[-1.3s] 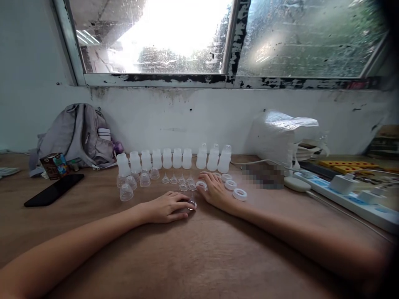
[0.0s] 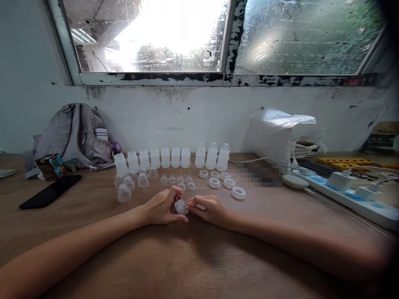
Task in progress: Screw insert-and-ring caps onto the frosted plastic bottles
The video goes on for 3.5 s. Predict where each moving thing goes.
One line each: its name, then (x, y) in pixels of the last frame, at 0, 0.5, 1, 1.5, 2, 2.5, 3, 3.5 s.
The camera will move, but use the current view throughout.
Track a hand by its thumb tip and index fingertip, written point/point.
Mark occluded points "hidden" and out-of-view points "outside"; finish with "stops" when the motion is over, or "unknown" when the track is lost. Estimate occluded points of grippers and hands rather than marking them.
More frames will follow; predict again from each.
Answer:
frosted plastic bottle: (185, 158) (185, 158) (185, 158) (185, 158) (185, 158) (185, 158) (187, 158) (179, 190)
white screw ring: (182, 208) (183, 203) (183, 203) (179, 210) (178, 212) (196, 192) (206, 193) (195, 163)
clear silicone nipple insert: (180, 205) (178, 203) (185, 204) (183, 211) (184, 214) (202, 192) (210, 191) (199, 158)
left hand: (186, 222)/(182, 199) (184, 213)/(184, 198) (185, 215)/(189, 197) (181, 221)/(183, 206) (180, 223)/(179, 208) (191, 175)/(193, 163) (191, 152)/(189, 150) (186, 185)/(183, 173)
right hand: (189, 209)/(191, 210) (188, 207)/(186, 203) (190, 207)/(188, 209) (192, 217)/(193, 222) (196, 220)/(199, 225) (209, 194)/(213, 198) (216, 190)/(217, 193) (204, 155)/(204, 159)

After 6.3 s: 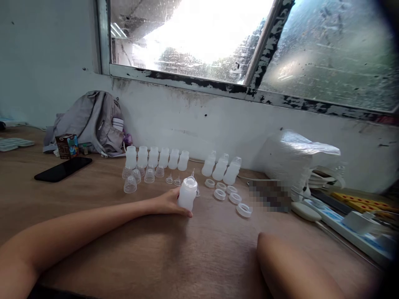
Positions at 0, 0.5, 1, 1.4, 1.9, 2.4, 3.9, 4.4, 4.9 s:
frosted plastic bottle: (186, 197) (188, 197) (187, 197) (188, 205) (194, 196) (196, 200) (203, 198) (204, 200) (201, 185)
white screw ring: (190, 183) (191, 183) (191, 183) (202, 197) (199, 172) (197, 180) (182, 194) (180, 199) (182, 189)
clear silicone nipple insert: (192, 176) (193, 176) (193, 176) (207, 195) (201, 164) (198, 172) (175, 194) (172, 198) (175, 188)
clear dome cap: (130, 185) (130, 185) (130, 185) (130, 185) (130, 185) (130, 185) (169, 195) (168, 200) (172, 195)
left hand: (193, 217)/(193, 197) (192, 216)/(193, 198) (193, 212)/(194, 197) (190, 222)/(198, 204) (200, 194)/(207, 202) (192, 213)/(199, 194) (171, 198)/(170, 191) (173, 203)/(172, 196) (178, 191)/(174, 191)

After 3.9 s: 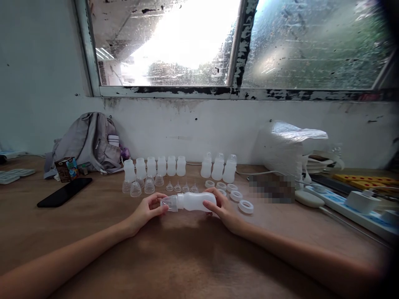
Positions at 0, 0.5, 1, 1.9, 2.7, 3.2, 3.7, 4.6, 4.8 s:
frosted plastic bottle: (199, 202) (200, 206) (199, 200) (199, 202) (188, 209) (187, 209) (188, 211) (196, 164) (196, 165)
white screw ring: (180, 201) (179, 207) (181, 199) (180, 193) (177, 192) (189, 194) (188, 193) (198, 155) (197, 156)
clear silicone nipple insert: (173, 202) (171, 205) (173, 191) (174, 181) (174, 181) (188, 184) (188, 182) hidden hidden
clear dome cap: (169, 203) (169, 206) (171, 191) (173, 181) (174, 180) (188, 184) (188, 182) hidden hidden
left hand: (169, 207)/(169, 200) (172, 211)/(171, 204) (175, 198)/(172, 199) (177, 183)/(177, 185) (183, 196)/(185, 192) (190, 218)/(188, 202) (189, 218)/(188, 205) (173, 205)/(178, 199) (174, 205)/(177, 200)
right hand: (204, 200)/(205, 199) (205, 199)/(205, 201) (207, 185)/(203, 191) (204, 189)/(201, 192) (194, 216)/(188, 199) (189, 221)/(190, 213) (194, 192)/(194, 175) (198, 150)/(199, 150) (198, 151)/(198, 151)

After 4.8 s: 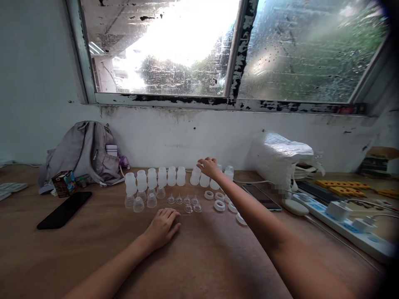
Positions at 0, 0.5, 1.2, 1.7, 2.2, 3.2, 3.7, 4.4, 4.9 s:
white screw ring: (219, 206) (219, 206) (219, 206) (219, 205) (211, 210) (199, 225) (200, 225) (195, 229) (194, 230)
clear silicone nipple insert: (171, 199) (171, 199) (171, 199) (184, 209) (202, 222) (198, 226) (199, 226) (195, 229) (193, 230)
left hand: (179, 224)/(181, 218) (179, 223)/(178, 217) (177, 219)/(178, 208) (179, 208)/(176, 195) (200, 246)/(208, 224) (200, 251)/(206, 241) (200, 250)/(209, 236) (197, 241)/(202, 222) (196, 242)/(204, 221)
right hand: (198, 164)/(198, 163) (197, 164)/(195, 162) (199, 173)/(196, 168) (219, 209)/(216, 199) (215, 215)/(210, 212) (205, 236)/(202, 239) (203, 223)/(200, 218) (204, 229)/(203, 232) (201, 235)/(198, 228)

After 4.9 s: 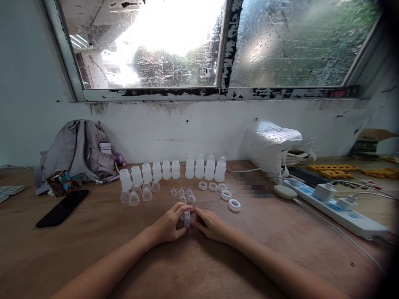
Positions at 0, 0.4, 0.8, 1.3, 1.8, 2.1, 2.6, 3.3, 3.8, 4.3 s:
white screw ring: (186, 218) (187, 216) (186, 218) (180, 212) (178, 217) (184, 214) (195, 217) (191, 213) (191, 214) (189, 210)
clear silicone nipple insert: (185, 218) (185, 216) (184, 219) (180, 209) (177, 212) (181, 213) (191, 217) (190, 213) (194, 218) (191, 212)
left hand: (187, 229)/(194, 209) (186, 224)/(187, 212) (185, 228)/(192, 213) (182, 219)/(184, 209) (180, 210)/(179, 211) (182, 209)/(183, 209) (188, 217)/(187, 217) (191, 219)/(189, 211) (190, 217)/(191, 208) (188, 213)/(191, 206)
right hand: (193, 222)/(190, 216) (193, 222)/(189, 212) (194, 218)/(190, 215) (195, 218)/(190, 216) (195, 218)/(191, 215) (192, 225)/(189, 206) (195, 223)/(190, 213) (192, 223)/(186, 208) (192, 225)/(189, 207) (195, 215)/(192, 213)

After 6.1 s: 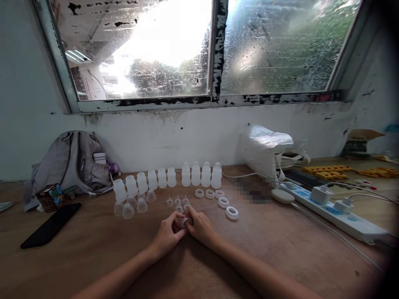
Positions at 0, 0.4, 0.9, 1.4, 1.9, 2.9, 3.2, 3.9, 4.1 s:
frosted plastic bottle: (171, 177) (171, 177) (171, 177) (171, 177) (173, 176) (183, 218) (188, 216) (183, 212) (181, 211)
white screw ring: (185, 221) (177, 218) (174, 224) (174, 219) (176, 221) (187, 199) (196, 194) (194, 200) (194, 201)
clear silicone nipple insert: (181, 222) (182, 217) (179, 225) (178, 222) (180, 224) (191, 203) (201, 194) (199, 198) (198, 198)
left hand: (185, 230)/(185, 221) (179, 217)/(180, 215) (180, 217)/(181, 214) (182, 220)/(185, 218) (176, 177)/(174, 170) (185, 212)/(181, 199) (194, 229)/(192, 209) (184, 210)/(186, 208) (182, 209)/(183, 210)
right hand: (188, 221)/(187, 219) (186, 216)/(184, 214) (182, 232)/(182, 230) (182, 233)/(180, 237) (184, 227)/(187, 233) (196, 203)/(193, 207) (205, 194)/(200, 192) (203, 197)/(199, 195) (201, 199)/(201, 198)

